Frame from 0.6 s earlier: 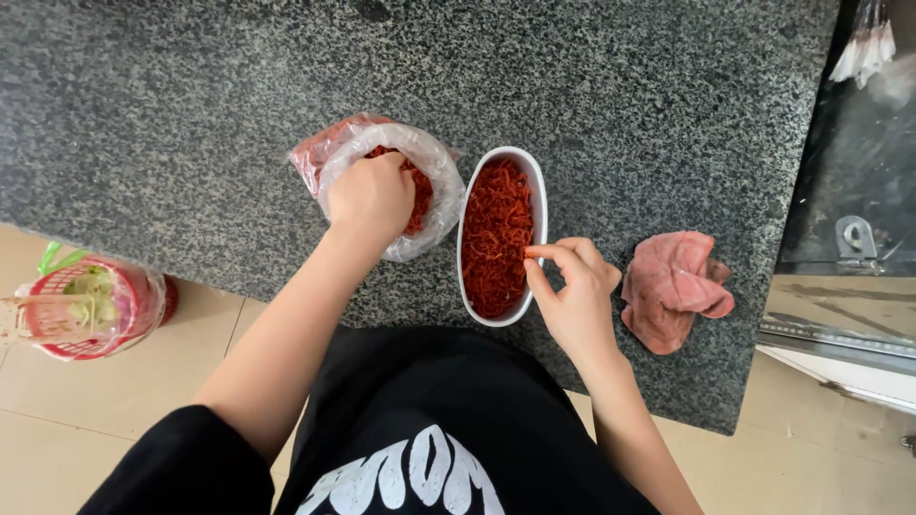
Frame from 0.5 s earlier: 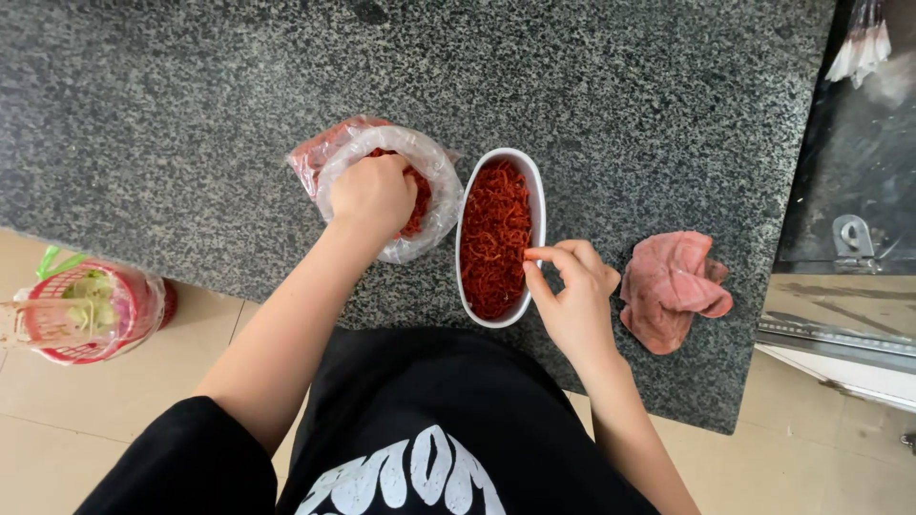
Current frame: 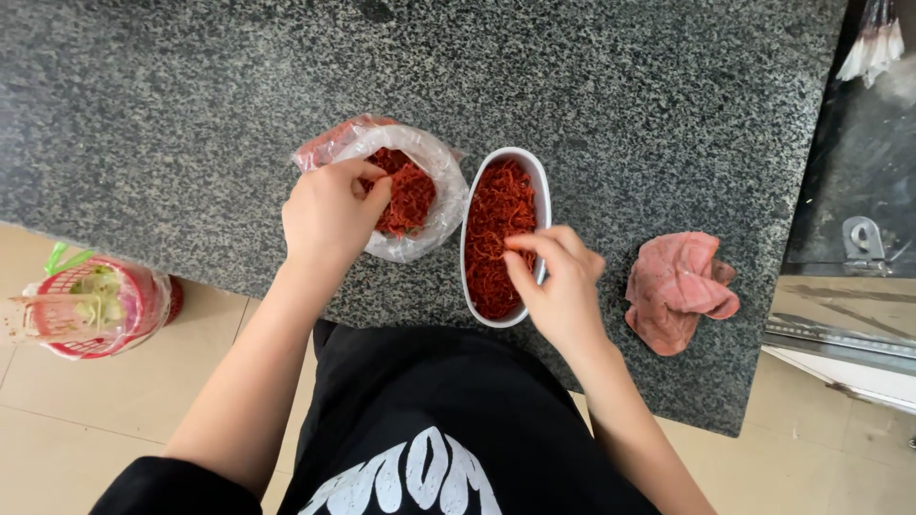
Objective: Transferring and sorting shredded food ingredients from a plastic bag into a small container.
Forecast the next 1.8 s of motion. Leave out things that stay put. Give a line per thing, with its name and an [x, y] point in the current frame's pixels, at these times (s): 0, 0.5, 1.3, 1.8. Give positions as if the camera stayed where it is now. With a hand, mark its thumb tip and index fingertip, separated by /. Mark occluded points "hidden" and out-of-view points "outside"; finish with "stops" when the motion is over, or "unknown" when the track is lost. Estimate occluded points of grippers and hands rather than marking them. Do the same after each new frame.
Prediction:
pinch of red shredded food: [392, 177] [377, 164] [502, 205] [505, 210]
pinch of red shredded food: hidden [404, 213] [525, 255] [526, 252]
left hand: [386, 185]/[380, 183] [367, 174]/[364, 171] [493, 210]/[492, 209] [493, 216]/[499, 210]
right hand: [508, 259]/[512, 246] [401, 225]/[410, 208] [528, 263]/[535, 252] [530, 260]/[535, 244]

